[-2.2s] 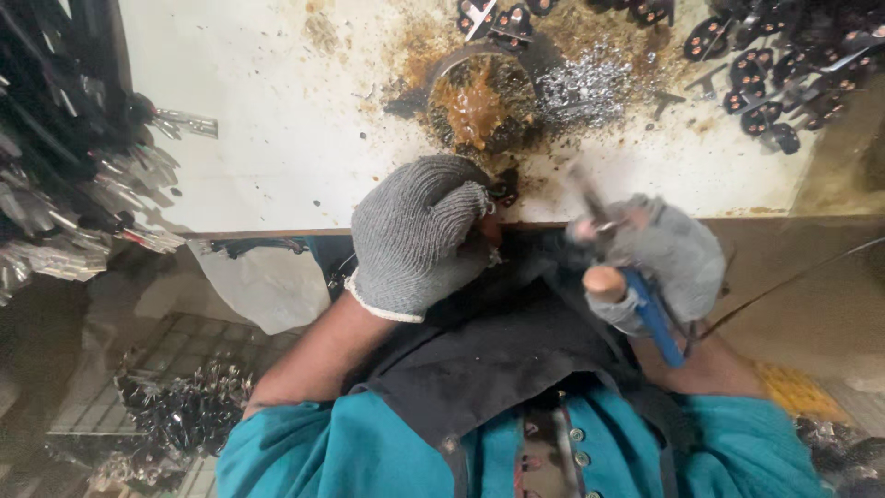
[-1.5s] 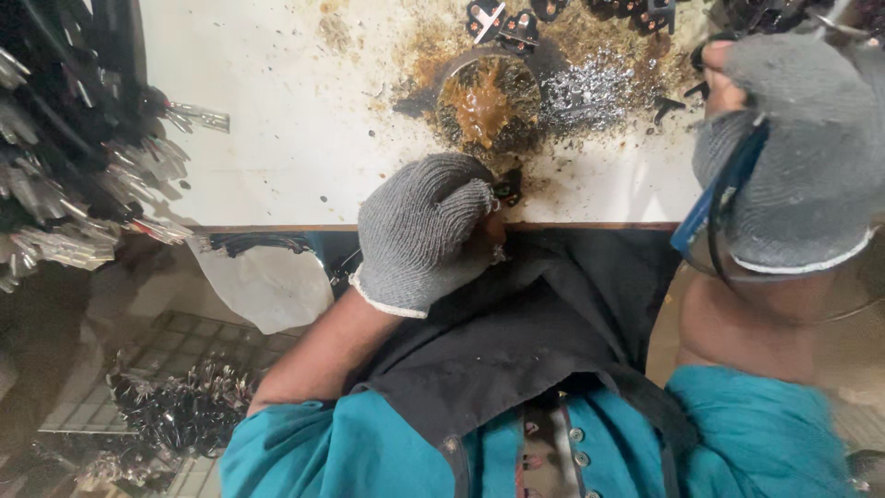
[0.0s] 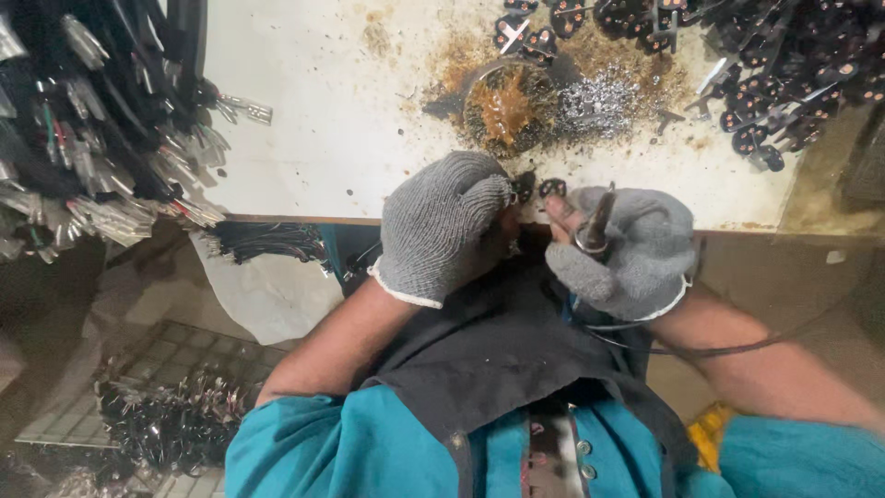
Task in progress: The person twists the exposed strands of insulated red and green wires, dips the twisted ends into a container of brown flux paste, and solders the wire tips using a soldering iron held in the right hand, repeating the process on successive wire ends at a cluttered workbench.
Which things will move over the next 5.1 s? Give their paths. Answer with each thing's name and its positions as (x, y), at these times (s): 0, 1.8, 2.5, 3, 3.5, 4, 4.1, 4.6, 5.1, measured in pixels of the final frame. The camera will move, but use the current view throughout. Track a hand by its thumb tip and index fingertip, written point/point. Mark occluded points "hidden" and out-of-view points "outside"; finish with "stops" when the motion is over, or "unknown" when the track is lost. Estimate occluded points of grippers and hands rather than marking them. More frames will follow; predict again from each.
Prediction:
blue-handled soldering iron: (586, 256) (594, 215) (593, 223) (595, 227) (599, 222) (595, 210) (615, 223) (619, 258) (617, 256)
black cable with red and green wires: hidden hidden hidden (149, 6) (107, 214) (169, 157) (216, 146) (375, 172) (374, 177)
black disc with copper contacts: (552, 190) (540, 170) (533, 180) (533, 180) (533, 180) (532, 176) (537, 167) stops
left hand: (508, 213)/(502, 200) (643, 85)/(590, 44) (241, 96)/(191, 65) (195, 74)/(178, 63) (185, 185)/(177, 162) (326, 186)/(321, 171) (363, 202)/(362, 182) (443, 229)/(452, 210) (451, 216)/(453, 205)
right hand: (576, 220)/(583, 215) (555, 201)/(560, 184) (553, 192)/(563, 197) (544, 193)/(555, 202) (543, 194)/(557, 202) (536, 187)/(546, 182) (538, 203)/(555, 187) (530, 246)/(530, 237) (521, 266)/(534, 253)

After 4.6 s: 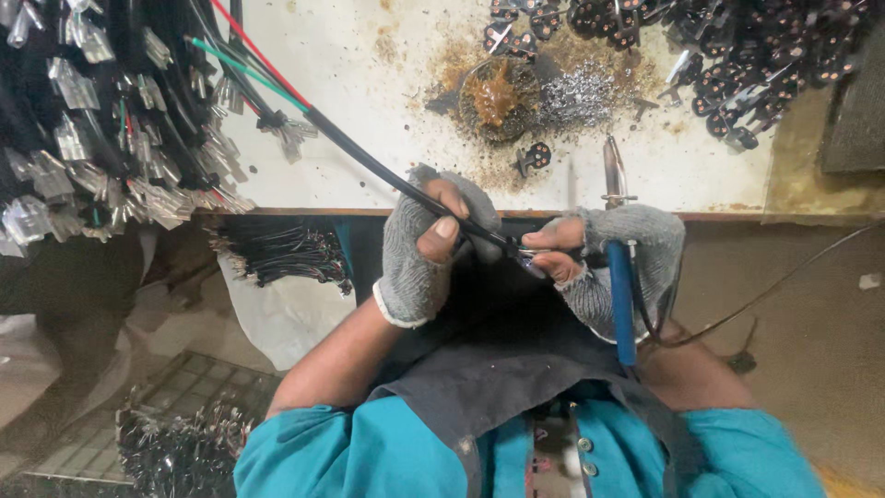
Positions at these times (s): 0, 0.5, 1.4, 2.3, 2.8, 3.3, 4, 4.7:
blue-handled soldering iron: (618, 252) (616, 249) (657, 243) (612, 296) (667, 233) (624, 238) (642, 236) (591, 215)
black cable with red and green wires: (387, 177) (386, 182) (513, 262) (494, 244) (480, 231) (499, 243) (469, 262) (433, 140)
black disc with copper contacts: (535, 156) (535, 156) (535, 156) (535, 156) (535, 156) (535, 156) (535, 156) (535, 176)
left hand: (449, 226)/(458, 213) (456, 214)/(460, 211) (468, 291)/(462, 292) (494, 260)/(511, 226) (499, 235)/(491, 235) (517, 249)/(507, 242) (488, 253)/(477, 241) (460, 143)/(438, 136)
right hand: (532, 244)/(532, 236) (524, 263)/(536, 251) (556, 251)/(565, 221) (532, 260)/(541, 253) (561, 237)/(571, 233) (534, 237)/(541, 236) (546, 217)/(559, 214) (550, 206)/(551, 187)

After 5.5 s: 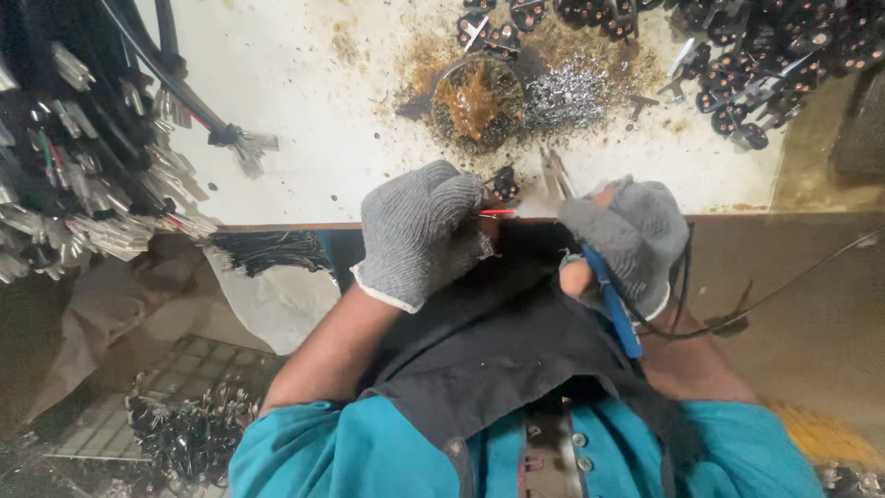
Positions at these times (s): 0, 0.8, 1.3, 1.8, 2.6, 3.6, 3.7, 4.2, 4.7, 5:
blue-handled soldering iron: (592, 256) (573, 283) (569, 281) (573, 286) (587, 268) (596, 281) (594, 280) (615, 214) (594, 202) (591, 195)
black cable with red and green wires: (488, 214) (498, 221) (504, 214) (504, 215) (502, 208) (510, 204) (510, 203) (510, 201) stops
left hand: (487, 229)/(479, 208) (493, 238)/(482, 213) (496, 232)/(486, 206) (500, 231)/(482, 212) (502, 228)/(484, 204) (507, 218)/(490, 202) (507, 219)/(490, 202) (505, 216)/(492, 196) (506, 213)/(493, 196) (514, 213)/(485, 196)
right hand: (574, 267)/(585, 230) (553, 282)/(556, 275) (545, 275)/(559, 279) (545, 272)/(553, 288) (556, 256)/(565, 237) (564, 263)/(557, 255) (565, 265)/(558, 255) (562, 208)/(586, 210) (535, 196)/(530, 181) (503, 208)/(524, 200)

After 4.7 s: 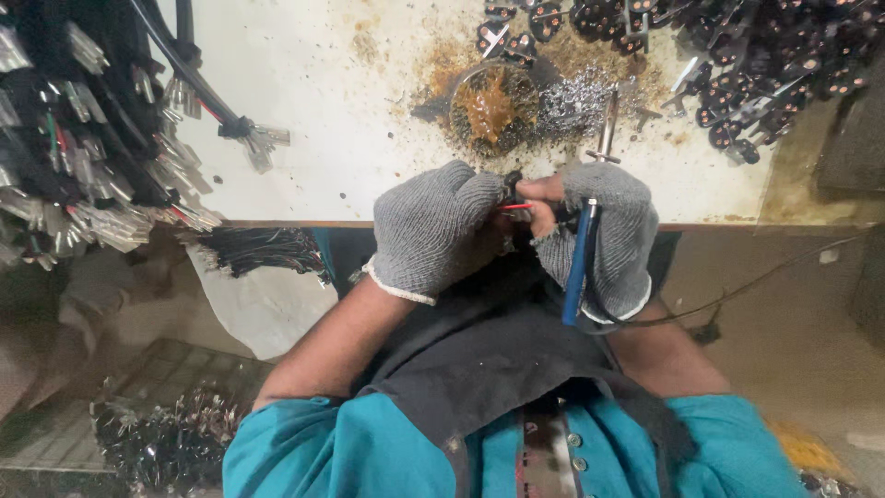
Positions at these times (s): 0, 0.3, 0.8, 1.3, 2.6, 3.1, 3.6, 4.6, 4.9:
blue-handled soldering iron: (590, 210) (588, 204) (603, 211) (608, 213) (641, 185) (607, 209) (600, 200) (585, 173) (585, 162)
black cable with red and green wires: (509, 208) (508, 202) (508, 212) (489, 219) (394, 122) (399, 122) (403, 108) (408, 78) (419, 72)
black disc with copper contacts: (512, 184) (511, 183) (524, 204) (515, 194) (393, 45) (411, 42) (411, 35) (404, 15) (416, 21)
left hand: (503, 219)/(492, 201) (511, 220)/(484, 201) (505, 219)/(495, 209) (499, 229)/(493, 217) (423, 126)/(408, 128) (421, 124)/(408, 124) (428, 107)/(414, 108) (437, 73)/(418, 79) (441, 75)/(428, 78)
right hand: (533, 203)/(529, 188) (502, 214)/(523, 206) (516, 222)/(534, 212) (519, 227)/(538, 216) (553, 181)/(570, 181) (534, 186)/(545, 185) (533, 179)/(545, 177) (529, 151)/(544, 152) (532, 141)/(548, 138)

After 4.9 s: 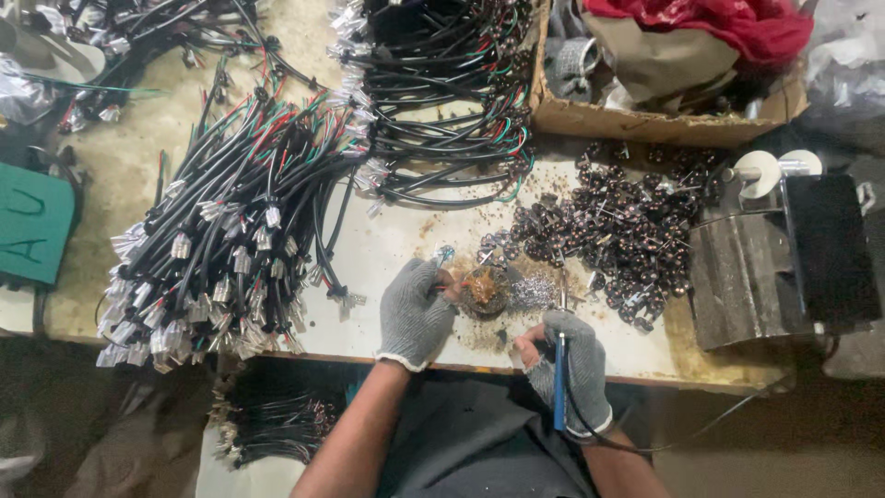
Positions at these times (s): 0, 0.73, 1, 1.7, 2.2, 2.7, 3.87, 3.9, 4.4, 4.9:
blue-handled soldering iron: (561, 353) (567, 353) (561, 371) (534, 387) (539, 381) (536, 383) (554, 450) (554, 450) (563, 444) (557, 457)
black cable with red and green wires: (442, 285) (434, 297) (448, 369) (483, 396) (482, 366) (482, 366) (490, 363) stops
black disc with copper contacts: (445, 253) (432, 257) (476, 339) (500, 381) (495, 358) (494, 359) (500, 359) stops
left hand: (457, 288)/(447, 289) (445, 297)/(434, 299) (463, 382)/(453, 375) (488, 412)/(476, 397) (481, 373)/(473, 363) (484, 371)/(473, 361) (491, 369)/(483, 360) (492, 369)/(483, 360) (490, 365)/(481, 359) (491, 374)/(483, 356)
right hand: (520, 336)/(532, 335) (522, 344)/(531, 340) (506, 378)/(515, 335) (507, 380)/(505, 366) (499, 378)/(511, 359) (496, 379)/(505, 358) (528, 437)/(531, 434) (526, 436)/(532, 439) (535, 434)/(533, 406) (532, 438)/(539, 440)

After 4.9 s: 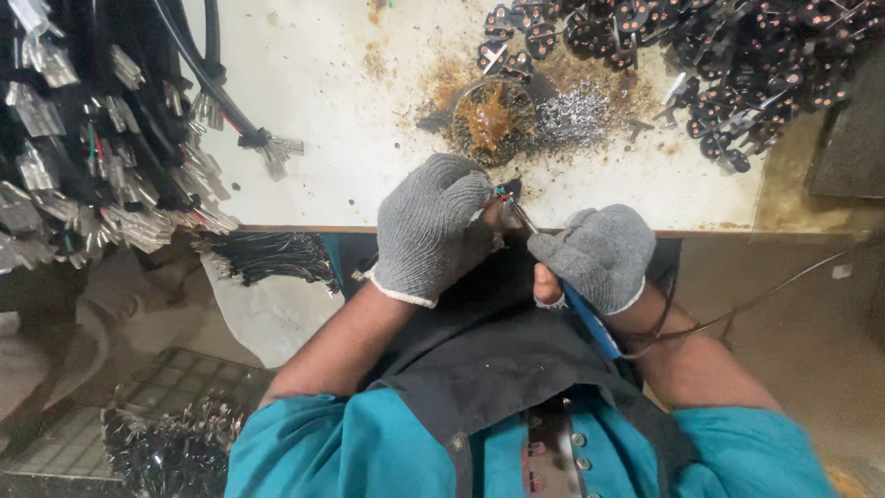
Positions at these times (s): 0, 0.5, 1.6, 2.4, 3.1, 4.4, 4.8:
blue-handled soldering iron: (561, 277) (564, 272) (616, 249) (691, 209) (669, 201) (561, 243) (605, 207)
black disc with copper contacts: hidden hidden hidden (641, 152) (602, 181) (549, 181) (551, 180)
left hand: (495, 211)/(485, 192) (496, 202)/(486, 194) (495, 198)/(484, 193) (497, 194)/(485, 188) (500, 192)/(490, 183) (499, 194)/(491, 187) (505, 190)/(489, 186)
right hand: (537, 260)/(544, 260) (543, 266)/(538, 247) (581, 242)/(596, 213) (665, 159)/(672, 159) (607, 183)/(611, 174) (541, 229)/(540, 216) (536, 189)/(557, 182)

